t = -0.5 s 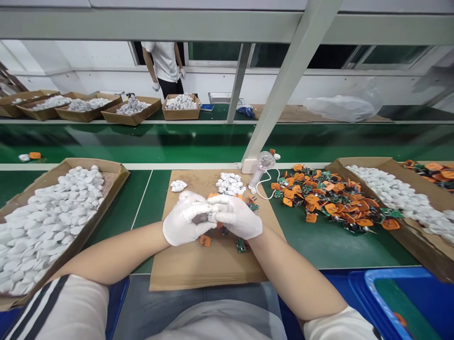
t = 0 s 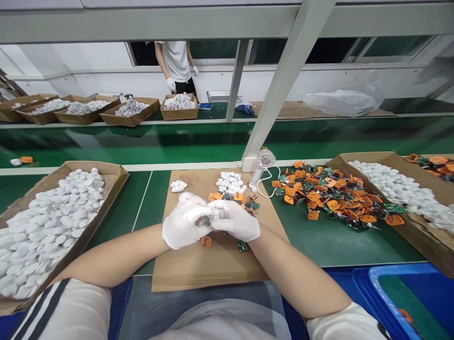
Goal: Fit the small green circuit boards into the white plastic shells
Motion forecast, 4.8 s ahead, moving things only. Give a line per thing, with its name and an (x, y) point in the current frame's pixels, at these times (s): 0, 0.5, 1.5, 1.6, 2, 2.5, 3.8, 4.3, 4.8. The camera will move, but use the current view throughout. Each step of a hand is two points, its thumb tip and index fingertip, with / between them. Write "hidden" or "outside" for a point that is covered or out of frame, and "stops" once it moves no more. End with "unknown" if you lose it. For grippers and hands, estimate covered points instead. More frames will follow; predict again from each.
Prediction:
white plastic shell: (211, 217) (209, 219) (208, 227) (208, 227) (207, 223) (213, 225) (212, 207) (210, 201) (210, 201)
green circuit board with orange cover: (206, 221) (205, 223) (219, 220) (219, 221) (220, 220) (226, 238) (232, 232) (227, 225) (230, 201)
left hand: (214, 216)/(216, 213) (215, 220)/(218, 215) (216, 227)/(216, 221) (216, 227)/(217, 222) (213, 224)/(214, 219) (215, 231)/(221, 212) (233, 229)/(235, 184) (226, 210)/(222, 187) (227, 212)/(226, 181)
right hand: (210, 226)/(210, 218) (210, 226)/(209, 219) (206, 233)/(213, 231) (205, 236)/(212, 233) (206, 234)/(210, 228) (224, 226)/(215, 224) (223, 208)/(242, 194) (219, 199)/(234, 192) (203, 213)/(218, 212)

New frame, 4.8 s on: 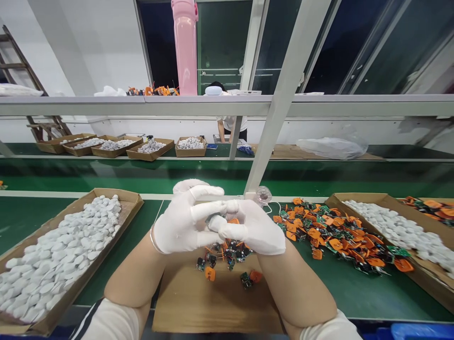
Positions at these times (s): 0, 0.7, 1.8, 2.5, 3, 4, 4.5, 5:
white plastic shell: (217, 223) (218, 228) (218, 224) (211, 224) (209, 225) (197, 192) (191, 188) (152, 189)
green circuit board with orange cover: (231, 224) (229, 229) (234, 241) (222, 243) (218, 231) (199, 192) (196, 187) (157, 189)
left hand: (229, 233)/(228, 209) (228, 242)/(212, 237) (229, 231)/(231, 211) (226, 235)/(232, 211) (225, 228)/(220, 212) (201, 189)/(198, 188) (198, 191)/(193, 189) (196, 219)/(195, 220)
right hand: (213, 230)/(223, 233) (204, 250)/(211, 241) (223, 221)/(224, 222) (220, 224)/(226, 214) (221, 219)/(217, 211) (232, 193)/(227, 185) (225, 217)/(220, 211) (222, 211)/(225, 212)

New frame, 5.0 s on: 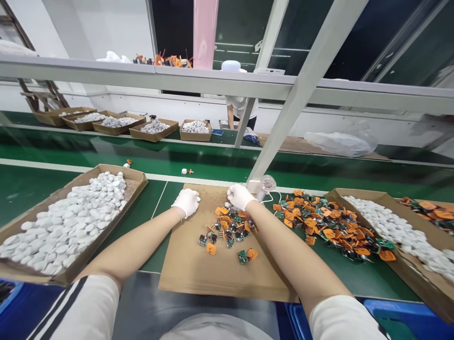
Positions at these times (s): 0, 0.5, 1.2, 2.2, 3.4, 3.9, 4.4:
white plastic shell: hidden (207, 209) (211, 212) (215, 216) (205, 219) (209, 211) (212, 215)
green circuit board with orange cover: hidden hidden hidden hidden (209, 225) (220, 219) (220, 224)
left hand: (199, 201)/(198, 201) (208, 213)/(205, 215) (213, 217)/(214, 208) (219, 219)/(219, 216) (213, 226)/(209, 224) (213, 205)/(206, 205) (215, 208)/(215, 213)
right hand: (225, 195)/(227, 196) (233, 202)/(226, 198) (239, 202)/(234, 200) (215, 217)/(215, 212) unknown

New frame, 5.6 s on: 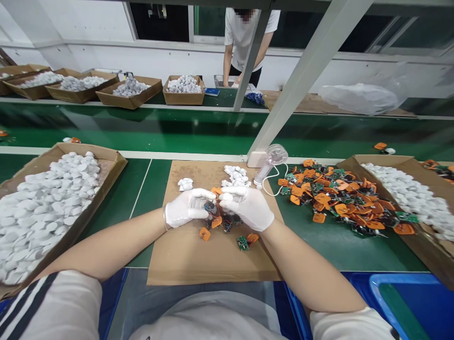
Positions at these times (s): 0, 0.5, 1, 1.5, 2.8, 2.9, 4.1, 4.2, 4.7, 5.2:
white plastic shell: (200, 203) (200, 206) (198, 203) (199, 202) (214, 223) (212, 220) (215, 217) (215, 217) (215, 219) (211, 224)
green circuit board with orange cover: (213, 212) (217, 217) (215, 211) (214, 210) (214, 225) (210, 222) (208, 221) (208, 221) (208, 220) (222, 220)
left hand: (210, 217)/(214, 199) (213, 220)/(214, 201) (212, 215)/(211, 200) (212, 214)/(210, 198) (217, 225)/(219, 216) (218, 228)/(221, 211) (214, 218)/(216, 212) (215, 218)/(217, 215) (214, 216)/(215, 212) (212, 227)/(215, 219)
right hand: (219, 202)/(218, 190) (219, 211)/(218, 198) (217, 201)/(215, 192) (217, 205)/(213, 198) (216, 233)/(215, 212) (215, 230)/(217, 212) (211, 228)/(212, 221) (211, 228)/(213, 223) (211, 224)/(208, 217) (211, 232)/(210, 225)

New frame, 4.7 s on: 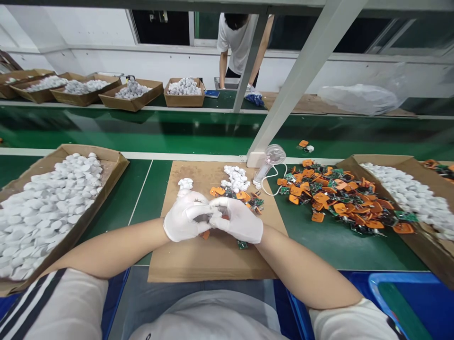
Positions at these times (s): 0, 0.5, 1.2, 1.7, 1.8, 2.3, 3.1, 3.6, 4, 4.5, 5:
white plastic shell: (214, 217) (206, 223) (205, 223) hidden hidden hidden hidden (209, 223) (198, 231) (191, 224) (200, 226)
green circuit board with orange cover: (207, 218) (218, 219) (216, 218) hidden hidden hidden hidden (219, 241) (208, 232) (202, 225) (209, 229)
left hand: (213, 214)/(214, 210) (211, 225)/(214, 218) (215, 220)/(214, 216) (217, 232)/(216, 216) (215, 236)/(220, 212) (213, 236)/(222, 210) (216, 220)/(220, 210) (215, 236)/(213, 232) (209, 241)/(212, 230) (218, 221)/(222, 207) (213, 215)/(211, 212)
right hand: (210, 222)/(207, 216) (210, 230)/(209, 223) (206, 230)/(210, 226) (224, 220)/(217, 217) (224, 231)/(219, 223) (218, 235)/(212, 223) (216, 222)/(211, 219) (213, 241)/(212, 235) (209, 247)/(210, 233) (206, 227)/(217, 222) (217, 212)/(214, 194)

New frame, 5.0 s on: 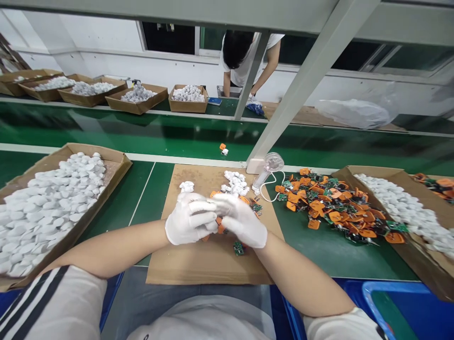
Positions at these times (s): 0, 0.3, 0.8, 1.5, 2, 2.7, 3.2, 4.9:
white plastic shell: (212, 222) (184, 156) (179, 157) (164, 151) stops
green circuit board with orange cover: (220, 225) (192, 158) (184, 157) (164, 156) (164, 156) (164, 156) (164, 156) hidden
white plastic shell: hidden hidden hidden (203, 195) (209, 208) (213, 208) (206, 199) hidden
left hand: (213, 219)/(212, 216) (189, 154)/(186, 155) (183, 155)/(175, 145) (205, 200)/(207, 189) (212, 210)/(213, 200) (214, 213)/(219, 215) (203, 200)/(206, 198) (213, 213)/(215, 205)
right hand: (218, 216)/(216, 198) (231, 193)/(230, 182) (243, 187)/(238, 182) (228, 192)/(222, 191) (210, 209)/(213, 215) (215, 209)/(217, 217) (230, 187)/(226, 193) unknown

